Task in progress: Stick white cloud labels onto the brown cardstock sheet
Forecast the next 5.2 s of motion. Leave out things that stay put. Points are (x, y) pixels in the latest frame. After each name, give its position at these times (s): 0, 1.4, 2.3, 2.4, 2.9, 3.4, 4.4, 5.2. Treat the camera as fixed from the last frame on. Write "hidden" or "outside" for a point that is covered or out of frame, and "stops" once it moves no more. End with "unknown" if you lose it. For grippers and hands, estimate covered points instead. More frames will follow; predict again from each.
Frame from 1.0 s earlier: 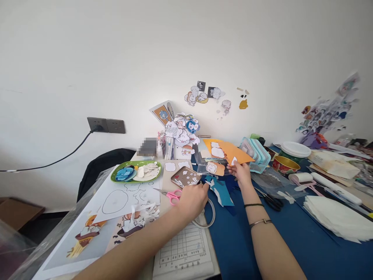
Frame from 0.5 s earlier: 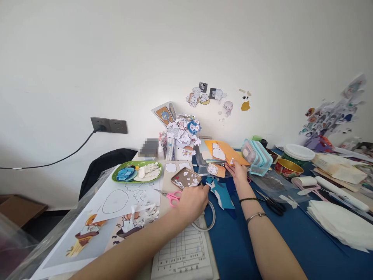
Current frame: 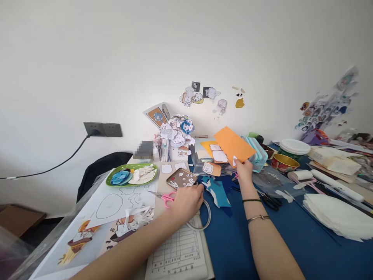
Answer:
plain orange-brown cardstock sheet: (234, 145) hidden (228, 153) (227, 153) (227, 151) (226, 149) (225, 151) (221, 148)

